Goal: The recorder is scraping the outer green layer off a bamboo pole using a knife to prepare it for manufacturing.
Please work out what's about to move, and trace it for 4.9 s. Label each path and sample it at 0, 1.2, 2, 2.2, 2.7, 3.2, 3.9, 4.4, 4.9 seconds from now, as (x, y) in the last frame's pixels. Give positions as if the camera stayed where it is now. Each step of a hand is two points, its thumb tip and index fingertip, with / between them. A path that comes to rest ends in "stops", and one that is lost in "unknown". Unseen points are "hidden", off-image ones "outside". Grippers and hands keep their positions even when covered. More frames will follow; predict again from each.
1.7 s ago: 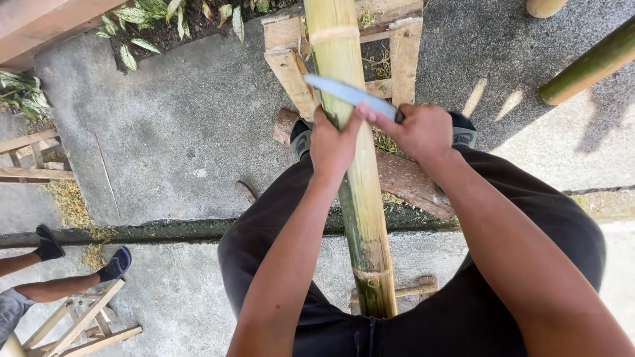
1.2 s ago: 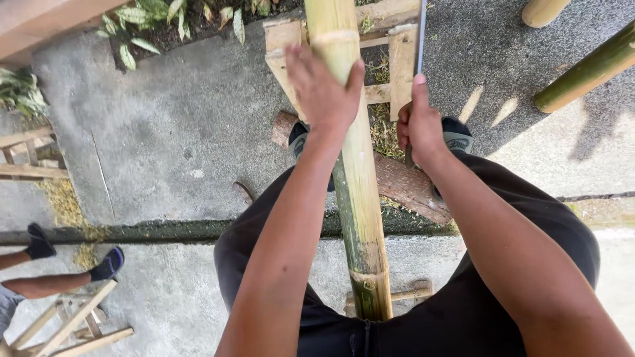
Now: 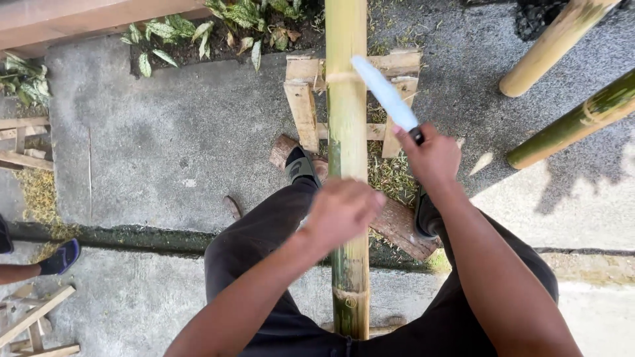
steel knife with dark handle: (394, 107) (426, 111) (454, 191) (454, 187) (413, 177) (382, 246) (376, 224) stops
left hand: (383, 204)/(369, 208) (346, 179)/(330, 163) (371, 208)/(334, 179) (322, 182)/(322, 185) (328, 191)/(335, 196) (370, 257)/(336, 206) (365, 229)/(352, 209) (369, 238)/(357, 219) (367, 235)/(356, 216)
right hand: (398, 130)/(417, 144) (414, 129)/(432, 155) (441, 188)/(436, 214) (437, 187)/(433, 210) (407, 201)/(414, 216) (375, 257)/(406, 253) (366, 242)/(403, 240) stops

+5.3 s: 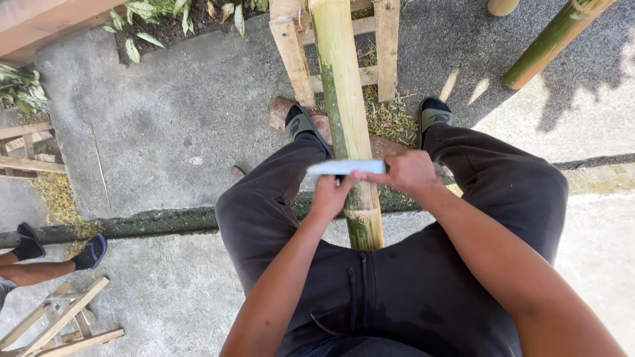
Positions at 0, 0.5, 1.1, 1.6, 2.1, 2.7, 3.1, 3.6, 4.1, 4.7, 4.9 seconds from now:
steel knife with dark handle: (369, 167) (369, 164) (368, 151) (366, 148) (368, 157) (369, 149) (369, 155) (368, 148) (365, 143) (367, 136) (368, 141)
left hand: (361, 174)/(348, 161) (358, 169)/(349, 163) (358, 161)/(346, 157) (355, 153)/(346, 153) (357, 161)/(346, 157) (357, 152)/(348, 153) (355, 157)/(346, 157) (356, 152)/(349, 156) (352, 149)/(346, 151) (353, 137)/(345, 140) (353, 139)/(345, 139)
right hand: (364, 183)/(398, 175) (363, 177)/(398, 171) (360, 171)/(398, 168) (358, 161)/(394, 158) (360, 169)/(396, 165) (361, 163)/(395, 159) (360, 165)/(396, 163) (359, 162)/(390, 157) (356, 156)/(392, 155) (358, 150)/(393, 149) (358, 148)/(393, 144)

